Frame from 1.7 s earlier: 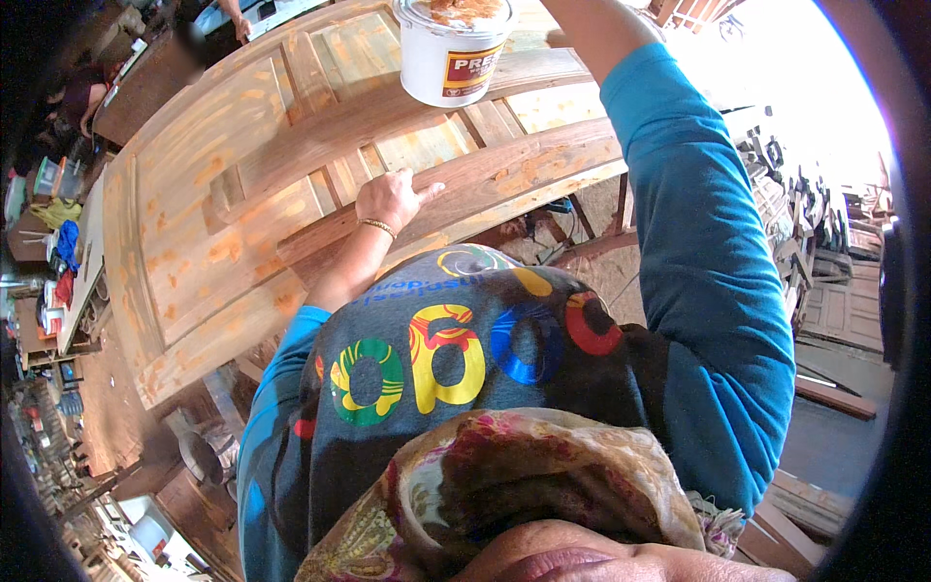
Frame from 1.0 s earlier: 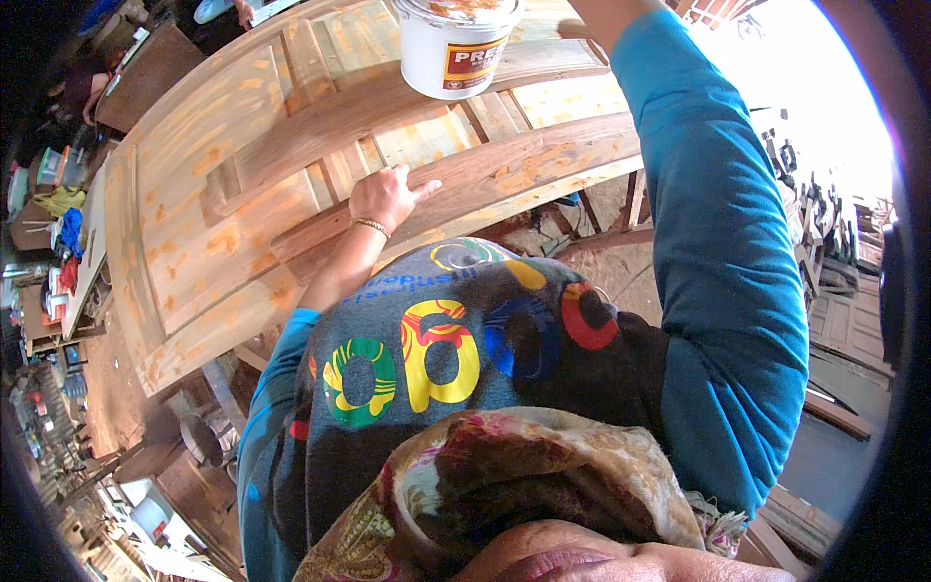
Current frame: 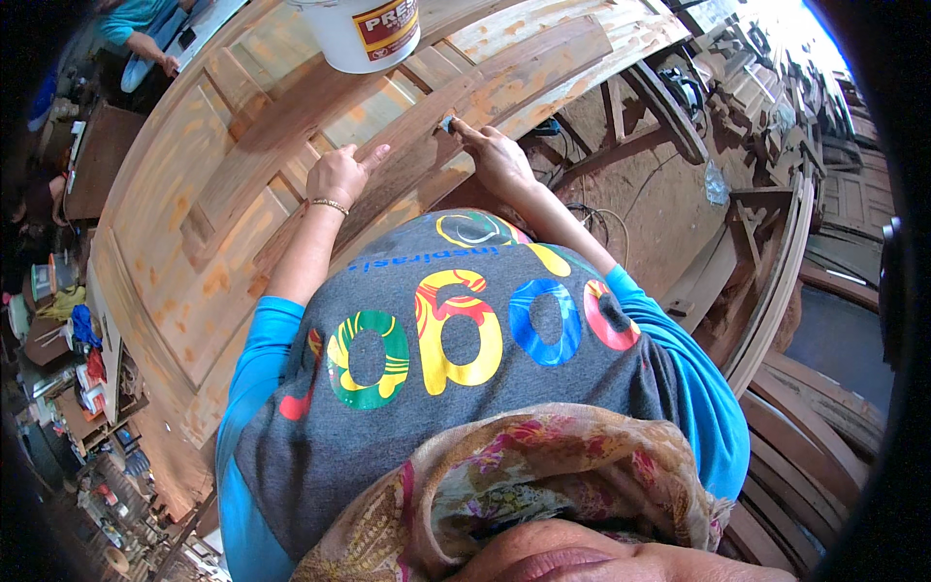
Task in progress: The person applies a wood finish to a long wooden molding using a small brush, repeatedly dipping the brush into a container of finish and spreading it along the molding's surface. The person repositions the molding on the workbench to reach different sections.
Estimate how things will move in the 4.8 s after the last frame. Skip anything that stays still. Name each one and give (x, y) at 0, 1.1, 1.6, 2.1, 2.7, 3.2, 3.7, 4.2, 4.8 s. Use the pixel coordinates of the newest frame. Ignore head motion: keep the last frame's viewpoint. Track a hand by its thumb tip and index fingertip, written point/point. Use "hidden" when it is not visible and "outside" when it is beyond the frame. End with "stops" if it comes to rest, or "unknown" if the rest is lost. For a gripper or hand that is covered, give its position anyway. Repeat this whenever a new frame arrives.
small putty knife applicator: (454, 128) (449, 121) (463, 124) (453, 119) (472, 127) (459, 128) (451, 135) (451, 129) (434, 139)
left hand: (389, 149)/(353, 154) (388, 151)/(350, 159) (371, 163)/(334, 168) (373, 166)/(336, 173) (384, 159)/(346, 170) (385, 156)/(347, 166) (391, 150)/(354, 159) (402, 132)/(363, 140) (400, 141)/(361, 153)
right hand: (473, 149)/(453, 121) (477, 128)/(437, 124) (489, 137)/(455, 121) (481, 136)/(451, 116) (489, 142)/(468, 122) (475, 150)/(465, 130) (469, 160)/(454, 133) (467, 154)/(450, 126) (452, 163)/(435, 137)

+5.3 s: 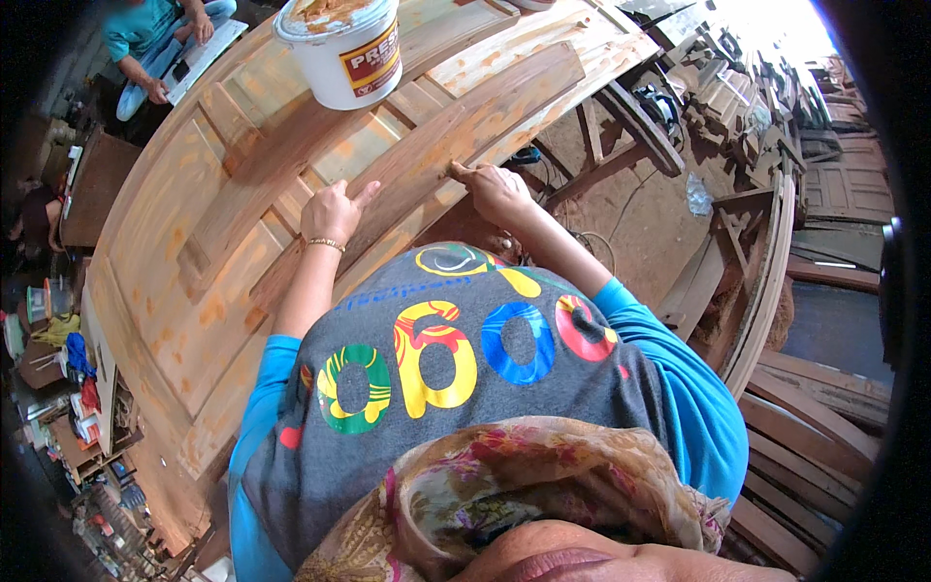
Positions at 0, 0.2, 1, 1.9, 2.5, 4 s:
long wooden molding plank: (413, 162) (413, 164) (372, 189) (360, 206) stops
small putty knife applicator: (458, 170) (465, 168) (430, 179) (365, 192) (388, 184) (364, 221)
left hand: (380, 185)/(344, 199) (376, 190)/(338, 201) (206, 264)/(181, 270) (281, 295)/(242, 299) (278, 300)/(244, 302) (269, 306)/(250, 299)
right hand: (480, 185)/(452, 163) (483, 182)/(462, 164) (453, 194)/(429, 166) (381, 184)/(363, 190) (405, 183)/(387, 192) (373, 215)/(365, 222)

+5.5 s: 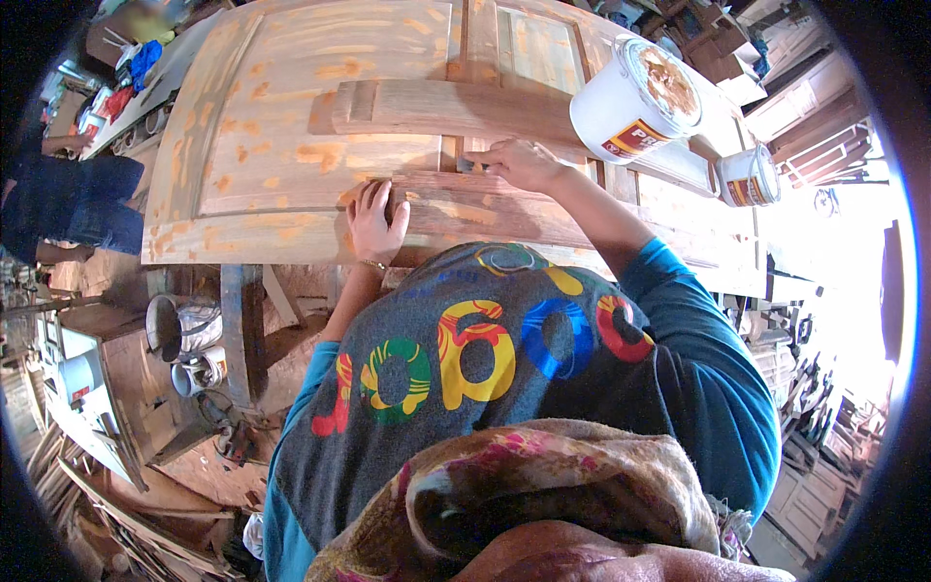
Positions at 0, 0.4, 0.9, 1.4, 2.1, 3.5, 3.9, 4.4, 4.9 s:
long wooden molding plank: (541, 218) (540, 219) (537, 215) (531, 227) (545, 214) (583, 251) (590, 250) stops
small putty knife applicator: (474, 164) (476, 179) (449, 174) (427, 170) (551, 233) (603, 275) (598, 274) (601, 270) (597, 266)
left hand: (404, 204)/(386, 181) (403, 204)/(385, 181) (406, 203)/(388, 182) (409, 205)/(390, 183) (478, 179)/(451, 172) (493, 254)/(507, 206) stops
right hand: (495, 168)/(464, 158) (495, 180)/(476, 183) (467, 180)/(447, 169) (443, 170)/(428, 173) (557, 258)/(553, 227) (605, 278)/(613, 263) (600, 273)/(613, 264) (599, 268)/(611, 257) (588, 265)/(604, 257)

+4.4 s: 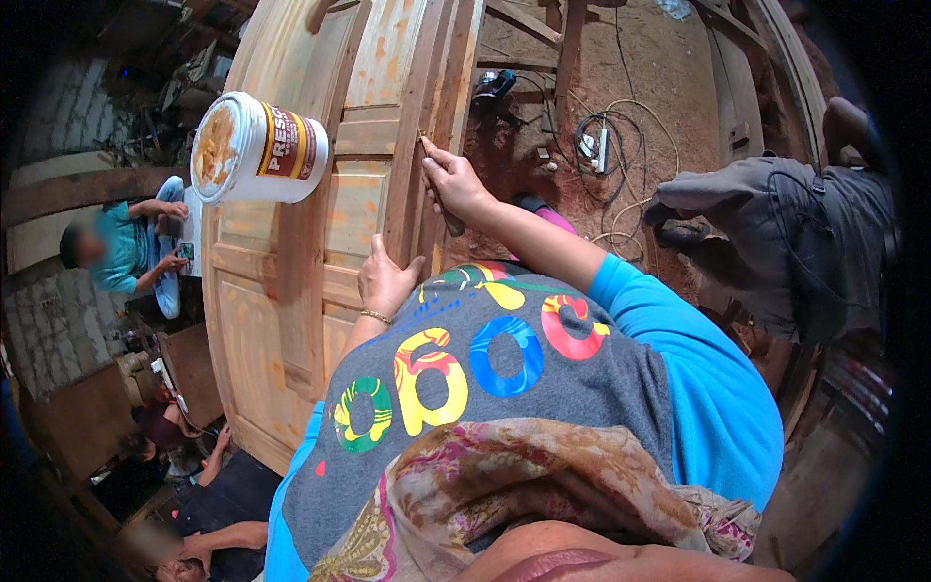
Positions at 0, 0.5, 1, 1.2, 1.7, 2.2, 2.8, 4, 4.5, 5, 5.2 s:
long wooden molding plank: (416, 157) (415, 156) (412, 160) (414, 159) (423, 154) (418, 156) (411, 199) (438, 174) (438, 199) (434, 201) (430, 197)
small putty knife applicator: (429, 154) (429, 153) (430, 154) (432, 151) (485, 47) (450, 14) (460, 4) (498, 21) (474, 20) (471, 12) (467, 47)
left hand: (419, 259)/(379, 239) (420, 258)/(379, 237) (417, 259)/(378, 240) (420, 258)/(379, 239) (429, 259)/(381, 246) (420, 263)/(379, 266) (419, 270)/(382, 274) (416, 306)/(376, 303) (408, 326)/(369, 319) (409, 321)/(369, 314) (405, 315)/(365, 300)
right hand: (422, 162)/(419, 140) (425, 167)/(423, 144) (433, 160)/(424, 151) (436, 161)/(427, 153) (492, 56)/(479, 48) (454, 9)/(457, 11) outside (505, 16)/(492, 21) (516, 23)/(471, 26) (502, 22)/(464, 3) (492, 59)/(469, 50)

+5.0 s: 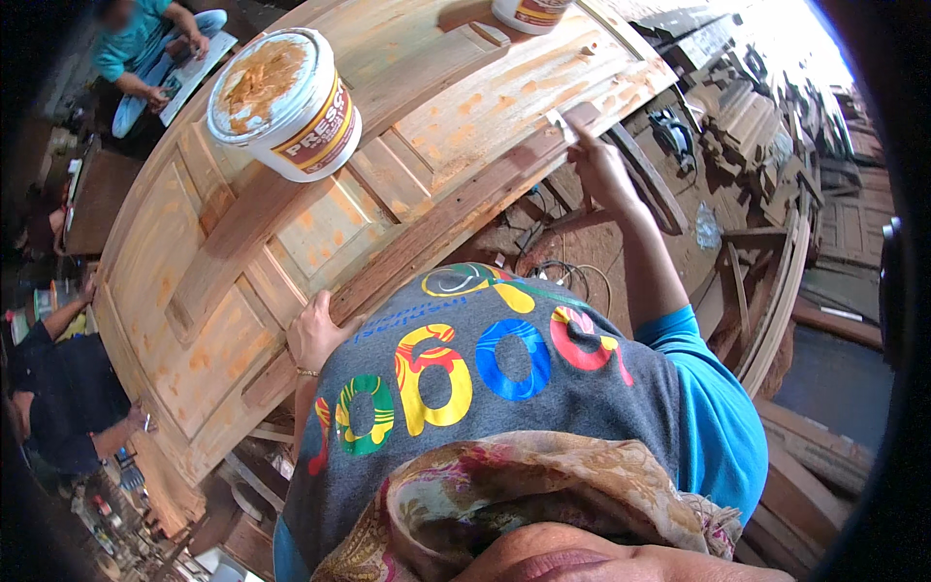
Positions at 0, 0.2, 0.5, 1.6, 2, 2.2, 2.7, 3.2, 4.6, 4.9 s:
small putty knife applicator: (564, 128) (540, 152) (529, 162) (526, 185) (490, 193) (485, 198) (485, 171) (500, 175) (465, 203) (477, 202)
left hand: (363, 318)/(329, 295) (361, 312)/(330, 281) (361, 311)/(341, 273) (372, 298)/(358, 281) (375, 299)/(356, 275) (380, 305)/(352, 278) (381, 297)/(352, 271) (379, 295)/(352, 271) (386, 281)/(360, 259) (387, 281)/(359, 256)
right hand: (576, 154)/(566, 118) (549, 177)/(539, 153) (547, 178)/(531, 155) (544, 196)/(529, 180) (506, 222)/(495, 190) (505, 221)/(491, 193) (506, 196)/(490, 176) (515, 199)/(495, 174) (479, 223)/(466, 203) (482, 224)/(471, 204)

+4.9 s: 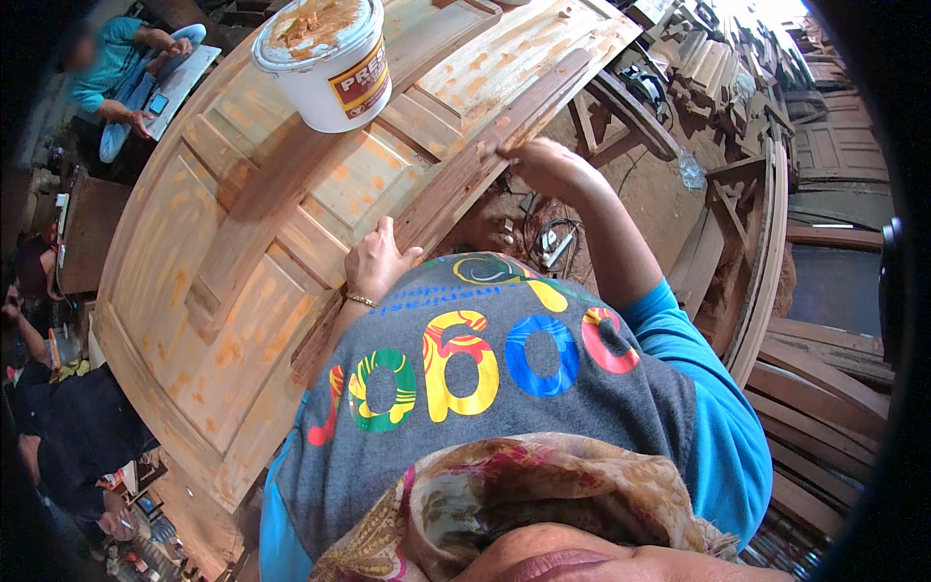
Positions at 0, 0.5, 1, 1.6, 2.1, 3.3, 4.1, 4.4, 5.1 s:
long wooden molding plank: (447, 189) (442, 193) (430, 205) (415, 220) (418, 218) (418, 226) (420, 226) (422, 224) (398, 235)
small putty knife applicator: (503, 151) (487, 151) (462, 171) (418, 223) (426, 213) (440, 196) (452, 208) (463, 188) (279, 63)
left hand: (419, 251)/(385, 230) (416, 250)/(384, 231) (416, 254)/(378, 217) (390, 283)/(356, 266) (399, 274)/(365, 256) (403, 273)/(367, 256) (401, 274)/(368, 260) (399, 284)/(362, 252) (360, 131)/(278, 89)
right hand: (513, 171)/(496, 156) (507, 170)/(485, 148) (492, 199)/(462, 167) (450, 239)/(416, 221) (454, 220)/(422, 211) (466, 211)/(431, 185) (465, 234)/(441, 204) (483, 180)/(451, 179) (283, 49)/(292, 43)

